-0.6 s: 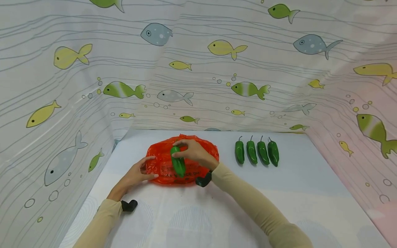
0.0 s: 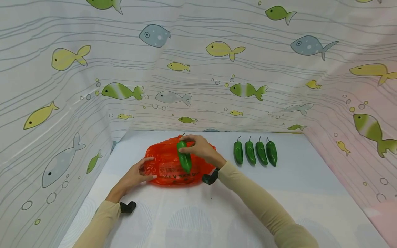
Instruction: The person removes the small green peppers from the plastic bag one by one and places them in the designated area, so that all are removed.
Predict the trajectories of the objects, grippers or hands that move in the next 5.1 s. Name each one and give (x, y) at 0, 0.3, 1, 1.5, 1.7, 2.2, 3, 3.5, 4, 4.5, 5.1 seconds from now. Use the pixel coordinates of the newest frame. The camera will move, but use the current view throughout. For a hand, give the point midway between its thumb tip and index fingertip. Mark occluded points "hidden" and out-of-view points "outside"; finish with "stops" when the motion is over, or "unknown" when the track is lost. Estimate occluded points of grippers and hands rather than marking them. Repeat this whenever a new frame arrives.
small green pepper: (185, 156) (190, 155) (204, 152) (214, 150) (218, 150) (228, 149) (244, 149) (255, 149) (266, 149) (276, 151) (282, 152)
right hand: (175, 146) (181, 144) (196, 141) (207, 140) (211, 140) (222, 139) (239, 137) (252, 137) (263, 137) (272, 139) (278, 141)

